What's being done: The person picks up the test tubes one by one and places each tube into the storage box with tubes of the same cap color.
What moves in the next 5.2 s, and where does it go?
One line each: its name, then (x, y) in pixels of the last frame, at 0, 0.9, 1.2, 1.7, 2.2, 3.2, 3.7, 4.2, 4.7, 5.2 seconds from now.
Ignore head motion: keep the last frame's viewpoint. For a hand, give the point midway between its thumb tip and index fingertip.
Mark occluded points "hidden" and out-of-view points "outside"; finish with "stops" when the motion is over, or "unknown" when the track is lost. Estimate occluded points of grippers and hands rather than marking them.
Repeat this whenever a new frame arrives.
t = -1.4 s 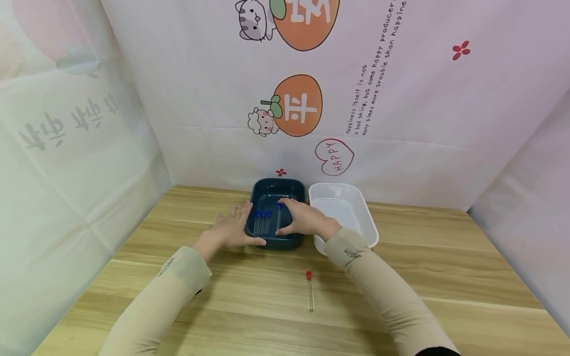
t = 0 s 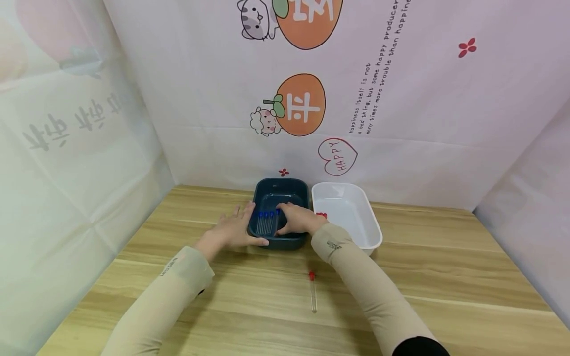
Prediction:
right hand: (281, 221) (281, 223) (281, 223) (281, 221) (280, 216) (281, 206) (295, 212) (306, 224) (318, 241) (326, 265)

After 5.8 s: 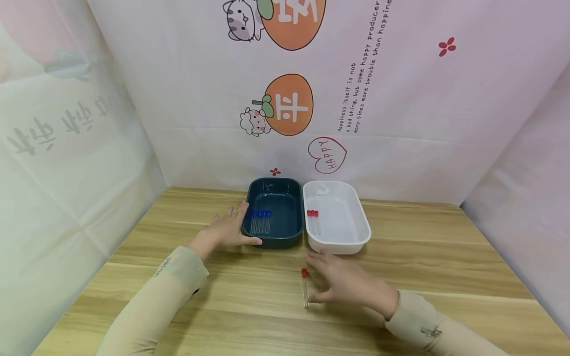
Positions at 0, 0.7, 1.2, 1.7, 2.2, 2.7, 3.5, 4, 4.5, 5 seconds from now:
red-capped test tube: (305, 289) (305, 288) (305, 288) (304, 289) (303, 287) (313, 269) (341, 232) (340, 224) (334, 222) (327, 220)
right hand: (313, 278) (311, 286) (310, 287) (307, 289) (306, 283) (317, 268) (345, 232) (344, 224) (339, 222) (331, 220)

